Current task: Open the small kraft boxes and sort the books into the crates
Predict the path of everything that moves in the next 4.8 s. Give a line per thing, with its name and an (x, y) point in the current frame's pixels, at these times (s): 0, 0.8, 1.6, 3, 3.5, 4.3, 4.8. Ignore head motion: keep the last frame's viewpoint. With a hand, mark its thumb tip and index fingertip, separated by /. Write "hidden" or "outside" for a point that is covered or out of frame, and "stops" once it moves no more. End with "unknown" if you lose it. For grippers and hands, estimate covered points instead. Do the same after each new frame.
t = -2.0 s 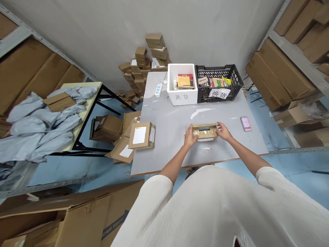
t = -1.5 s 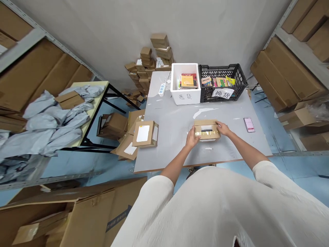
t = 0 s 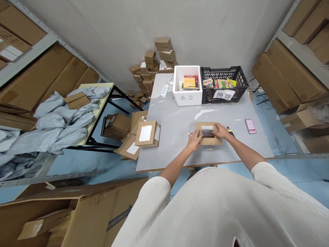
white translucent wrapping sheet: (207, 130) (207, 130) (207, 130) (206, 130) (205, 132) (212, 123) (226, 110)
left hand: (200, 144)/(204, 136) (200, 141)/(197, 130) (200, 142)/(199, 125) (200, 143)/(200, 125) (201, 143)/(199, 124) (202, 142)/(198, 124) (204, 141)/(200, 125)
right hand: (213, 132)/(214, 124) (212, 132)/(214, 125) (220, 129)/(220, 121) (214, 129)/(213, 127) (214, 131)/(212, 130) (221, 121)/(218, 119) (233, 117)/(233, 116)

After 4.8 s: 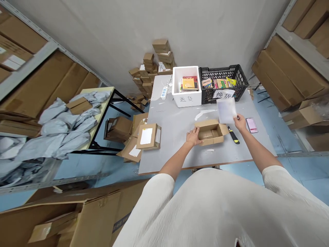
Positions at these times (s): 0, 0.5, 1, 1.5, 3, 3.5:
small kraft box: (210, 132) (207, 128) (206, 127) (205, 128) (184, 117) (182, 114)
white translucent wrapping sheet: (227, 110) (235, 114) (224, 132) (226, 133) stops
left hand: (204, 142)/(201, 126) (205, 139)/(198, 126) (206, 136)/(197, 125) (195, 130)/(187, 125) (177, 119)/(171, 115) (176, 119)/(169, 114)
right hand: (234, 117)/(233, 116) (238, 120)/(238, 121) (228, 136)/(228, 137) (221, 127)/(221, 120) unknown

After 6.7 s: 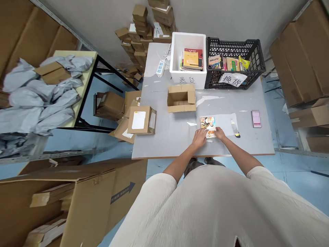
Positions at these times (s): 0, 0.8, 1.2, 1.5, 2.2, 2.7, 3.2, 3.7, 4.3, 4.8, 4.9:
small book with colorful cover: (208, 126) (206, 126) (203, 134) (196, 133) (177, 134) stops
white translucent wrapping sheet: (224, 125) (224, 125) (224, 125) (219, 124) (206, 130) (195, 135) (194, 122) (179, 95) (179, 99) stops
left hand: (204, 137)/(208, 130) (200, 138)/(202, 132) (199, 131)/(203, 128) (187, 134)/(189, 133) (180, 138)/(180, 132) (201, 130)/(199, 124) (194, 118)/(194, 114) (177, 100)/(178, 97) (169, 113)/(169, 105) (168, 124)/(167, 119) (170, 129)/(169, 123)

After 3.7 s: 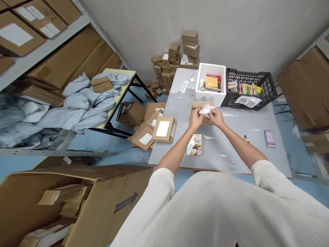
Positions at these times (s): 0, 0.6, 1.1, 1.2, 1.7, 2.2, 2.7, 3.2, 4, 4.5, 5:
small book with colorful cover: (194, 145) (194, 145) (194, 145) (194, 145) (196, 145) (213, 144) (221, 144) (225, 144) (213, 144) (218, 140) (219, 136)
white translucent wrapping sheet: (206, 110) (200, 114) stops
left hand: (202, 114)/(203, 112) (192, 124)/(193, 117) (188, 135)/(188, 130) (189, 139)/(188, 134) (193, 148)/(190, 142) (212, 147)/(209, 143) (221, 147)/(218, 143) unknown
right hand: (208, 113)/(206, 113) (202, 119)/(199, 118) (205, 130)/(200, 130) (205, 137)/(200, 137) (202, 150)/(200, 146) (218, 148)/(217, 144) (225, 147)/(225, 146) (230, 144)/(230, 143) (218, 147)/(218, 146) (223, 144)/(224, 142) (219, 146)/(218, 145)

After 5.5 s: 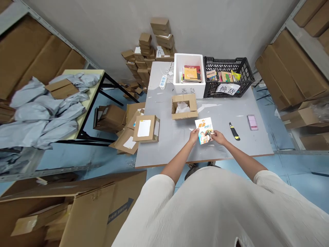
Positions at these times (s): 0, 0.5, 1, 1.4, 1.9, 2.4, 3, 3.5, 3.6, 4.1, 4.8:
small kraft box: (185, 106) (185, 106) (185, 106) (185, 106) (185, 106) (185, 106) (185, 106) (185, 106) (185, 106) (183, 108) (176, 108)
small book with colorful cover: (205, 130) (206, 121) (208, 115) (218, 103) (227, 87) (227, 77) stops
left hand: (201, 126)/(201, 130) (201, 128)/(200, 129) (204, 124)/(202, 126) (214, 111)/(213, 112) (224, 92)/(222, 94) (223, 94)/(218, 93) (213, 105)/(211, 105) (178, 120)/(177, 120) (172, 119)/(170, 118) (178, 118)/(177, 114) (174, 122)/(170, 117)
right hand: (211, 136)/(211, 133) (209, 129)/(211, 128) (213, 125)/(214, 123) (224, 112)/(224, 111) (233, 93)/(233, 94) (231, 95)/(231, 92) (220, 106)/(220, 105) (203, 113)/(202, 113) (200, 113)/(200, 112) (192, 115)/(193, 111) (190, 113)/(190, 110)

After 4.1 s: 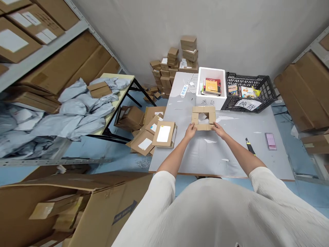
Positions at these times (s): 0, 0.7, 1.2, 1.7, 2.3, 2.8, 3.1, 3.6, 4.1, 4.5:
small kraft box: (204, 118) (198, 118) (158, 121) (127, 134) hidden hidden hidden hidden hidden hidden
small kraft box with white label: (165, 134) (165, 134) (165, 134) (165, 134) (166, 137) (167, 135) (175, 135) (207, 135) (225, 137) (222, 136)
white translucent wrapping sheet: (203, 119) (198, 118) (158, 120) (125, 129) hidden hidden hidden hidden hidden hidden
left hand: (197, 127)/(196, 123) (195, 132)/(190, 126) (160, 139)/(151, 132) (125, 152)/(110, 142) (143, 149)/(137, 138) unknown
right hand: (212, 126)/(212, 122) (211, 124)/(210, 121) (174, 127)/(175, 119) (137, 133)/(144, 117) (162, 132)/(164, 126) (170, 140)/(173, 134) (178, 141)/(183, 133) (212, 141)/(214, 134) (231, 143)/(232, 136) (229, 142)/(232, 135)

